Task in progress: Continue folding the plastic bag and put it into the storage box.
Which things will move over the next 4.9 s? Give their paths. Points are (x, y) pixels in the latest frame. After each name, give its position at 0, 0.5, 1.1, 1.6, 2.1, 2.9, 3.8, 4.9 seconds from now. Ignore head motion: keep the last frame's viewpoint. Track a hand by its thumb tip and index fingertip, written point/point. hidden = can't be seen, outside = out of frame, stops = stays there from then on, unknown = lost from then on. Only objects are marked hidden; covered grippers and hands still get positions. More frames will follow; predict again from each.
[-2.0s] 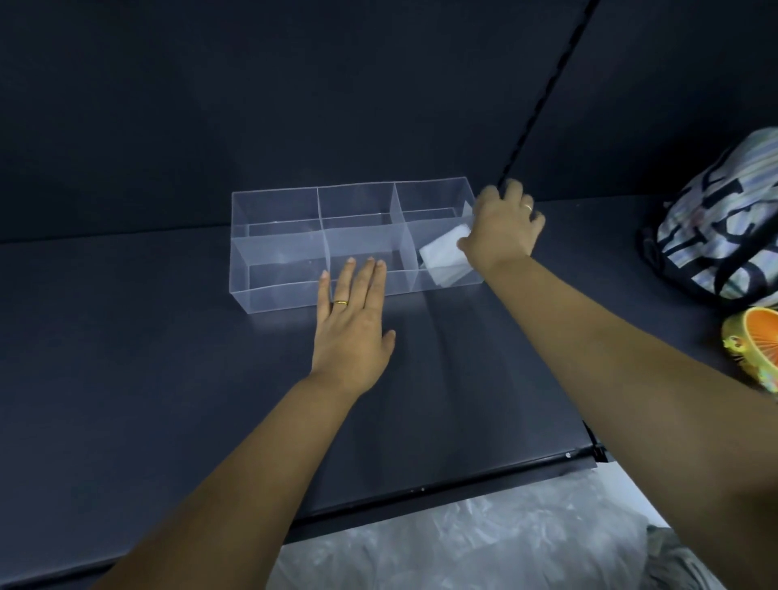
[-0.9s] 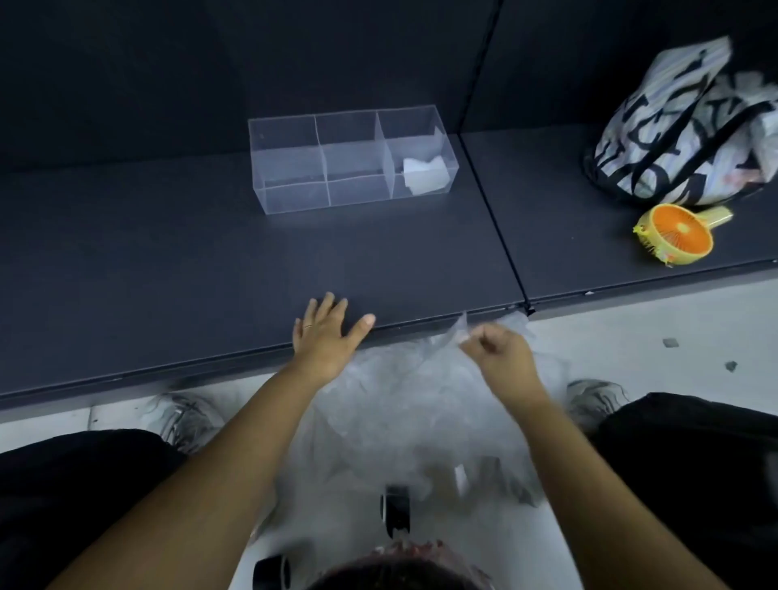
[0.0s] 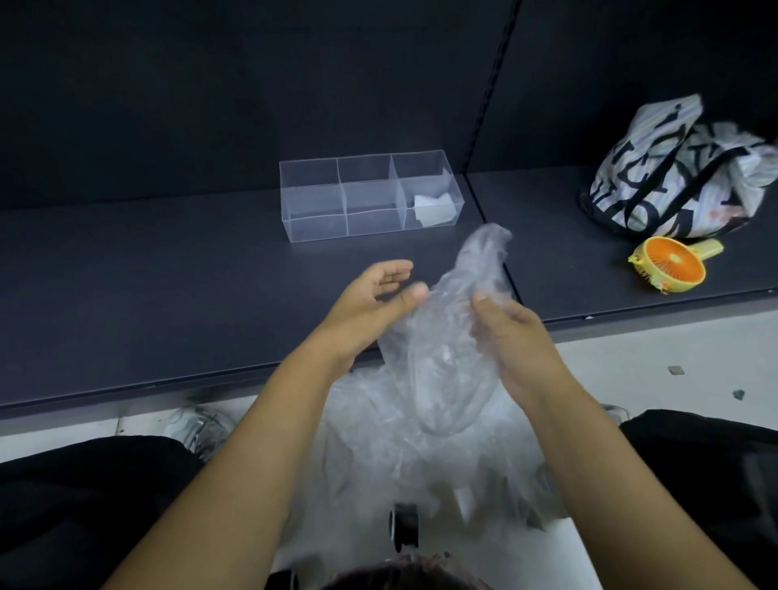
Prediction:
translucent plastic bag: (447, 341) (464, 336) (442, 345) (432, 326) (352, 308) (344, 296) (346, 292) (373, 304)
left hand: (426, 284)/(418, 264) (421, 287)/(411, 292) (368, 261)/(339, 311) (428, 263)/(421, 270) (302, 270)/(307, 273) (294, 254)/(294, 259) (301, 332)/(309, 351) (282, 317)/(287, 322)
right hand: (472, 291)/(457, 305) (554, 302)/(567, 313) (520, 266)/(529, 297) (440, 284)/(442, 279) (446, 291)/(443, 286) (412, 257)/(415, 266) (349, 369)/(393, 345) (481, 309)/(491, 297)

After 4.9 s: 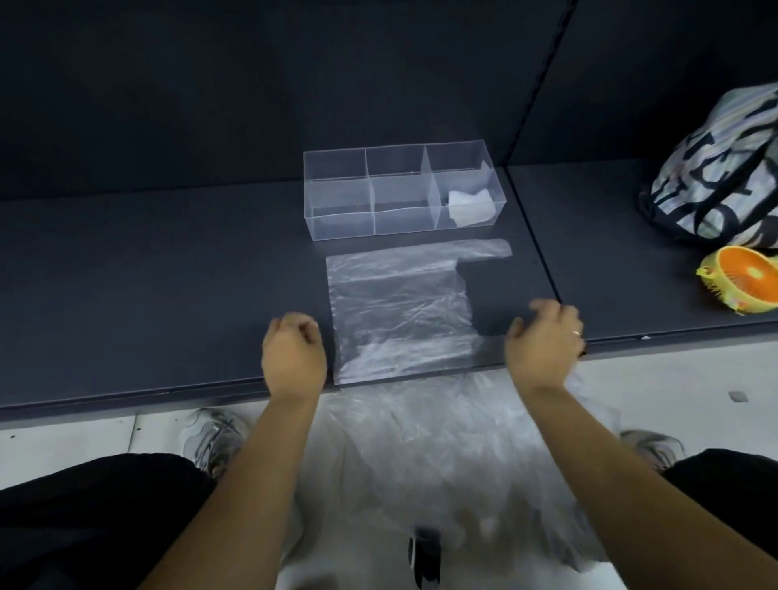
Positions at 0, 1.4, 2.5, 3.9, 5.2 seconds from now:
translucent plastic bag: (401, 314) (416, 311) (398, 286) (402, 286) (412, 303)
left hand: (302, 326)/(307, 331) (389, 300)/(367, 261) (329, 266)/(327, 266) (371, 305)/(352, 264) (344, 306)/(348, 309)
right hand: (523, 325)/(535, 311) (483, 268)/(510, 240) (505, 259)/(506, 269) (460, 293)/(475, 268) (464, 301)/(463, 307)

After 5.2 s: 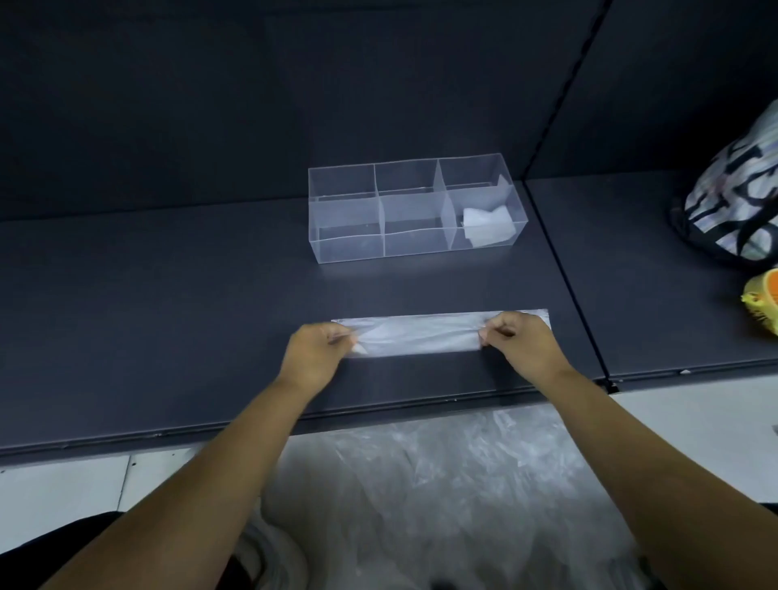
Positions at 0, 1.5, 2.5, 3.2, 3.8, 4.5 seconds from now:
translucent plastic bag: (425, 333) (434, 328) (418, 333) (403, 336) (419, 348) (415, 340)
left hand: (351, 337)/(356, 340) (404, 368)/(382, 323) (436, 318)/(450, 318) (348, 296)/(349, 287) (440, 363)/(444, 370) (403, 339)/(406, 322)
right hand: (482, 332)/(482, 339) (542, 318)/(542, 327) (469, 309)/(445, 314) (437, 347)/(438, 340) (467, 357)/(466, 324) (438, 343)/(432, 344)

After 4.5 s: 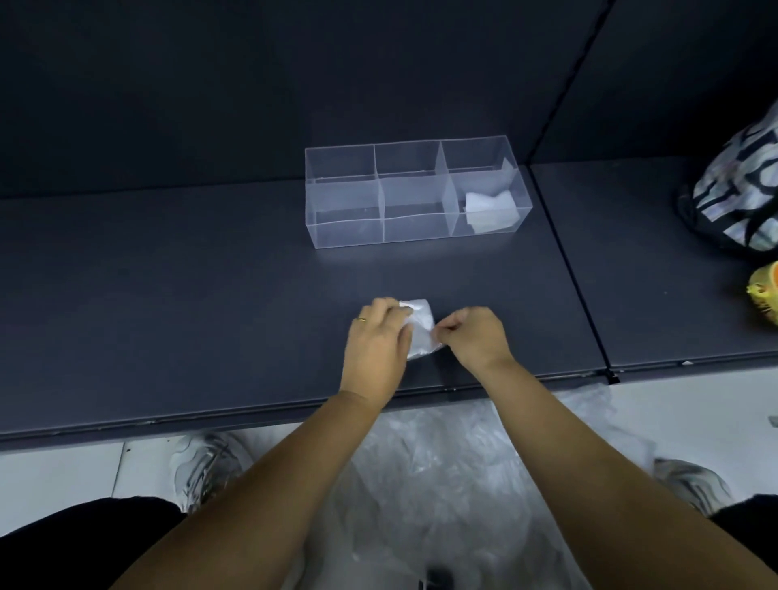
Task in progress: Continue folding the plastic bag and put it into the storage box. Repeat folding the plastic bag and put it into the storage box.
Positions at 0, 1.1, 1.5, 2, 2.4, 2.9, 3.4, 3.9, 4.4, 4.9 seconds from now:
translucent plastic bag: (415, 328) (414, 329) (461, 286) (489, 198) (486, 212) (493, 213) stops
translucent plastic bag: hidden hidden hidden hidden hidden hidden (568, 431) (541, 375) (480, 366) (475, 368)
left hand: (402, 327)/(406, 311) (428, 338)/(379, 296) (459, 276)/(458, 262) (423, 243)/(407, 199) (421, 251)/(405, 206) (412, 389)/(385, 349) (408, 390)/(385, 340) (484, 331)/(455, 294) (444, 300)/(450, 314) (445, 325)/(452, 314)
right hand: (438, 331)/(432, 333) (433, 325)/(442, 322) (470, 274)/(468, 257) (506, 189)/(514, 189) (515, 193)/(516, 198) (539, 409)/(549, 423) (599, 376)/(610, 395) (637, 279)/(640, 306) (662, 282)/(654, 295) (511, 344)/(516, 363)

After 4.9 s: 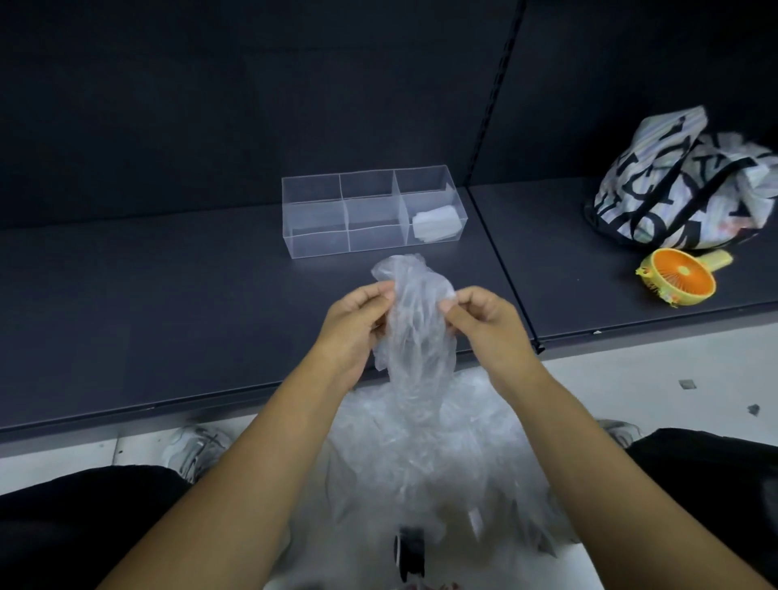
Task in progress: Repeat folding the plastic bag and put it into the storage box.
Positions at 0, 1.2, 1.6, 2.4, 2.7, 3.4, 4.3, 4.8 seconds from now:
translucent plastic bag: (417, 326) (454, 360) (441, 367) (382, 347) (367, 337) (360, 329) (402, 302) (395, 306)
left hand: (393, 296)/(399, 289) (407, 320)/(408, 329) (369, 311)/(359, 302) (329, 298)/(323, 282) (325, 303)/(331, 308) (293, 281)/(286, 274) (373, 346)/(353, 313) (361, 341)/(339, 318)
right hand: (440, 305)/(444, 316) (482, 303)/(468, 338) (490, 307)/(491, 327) (497, 272)/(493, 281) (447, 297)/(437, 300) (463, 261)/(468, 265) (486, 336)/(487, 350) (536, 309)/(541, 315)

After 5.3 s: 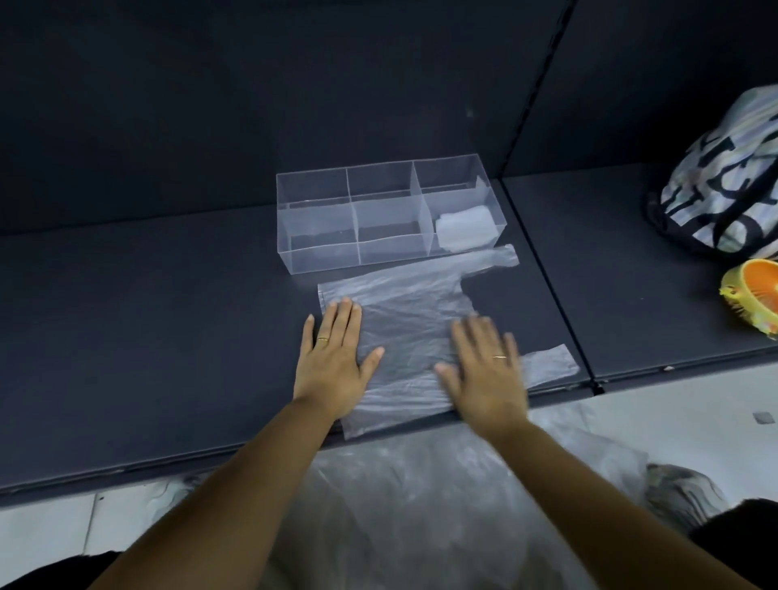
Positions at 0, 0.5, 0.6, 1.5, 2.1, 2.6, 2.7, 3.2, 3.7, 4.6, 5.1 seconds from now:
translucent plastic bag: (407, 338) (398, 353) (400, 344) (395, 354) (391, 326) (383, 319) (386, 321) (376, 319) (386, 320) (417, 347) (412, 346)
left hand: (378, 346)/(353, 301) (373, 323)/(346, 284) (377, 324)/(346, 284) (353, 439)/(368, 408) (307, 317)/(307, 320) (299, 305)/(291, 289) (322, 315)/(319, 291) (332, 347)/(306, 302) (370, 366)/(354, 321) (367, 375)/(371, 369) (311, 354)/(308, 347)
right hand: (439, 362)/(459, 322) (374, 311)/(382, 273) (412, 301)/(428, 263) (443, 431)/(443, 424) (514, 300)/(516, 308) (487, 281)/(494, 289) (487, 278)/(502, 274) (350, 327)/(353, 287) (442, 361)/(444, 346) (453, 359)/(461, 361) (467, 331)/(464, 337)

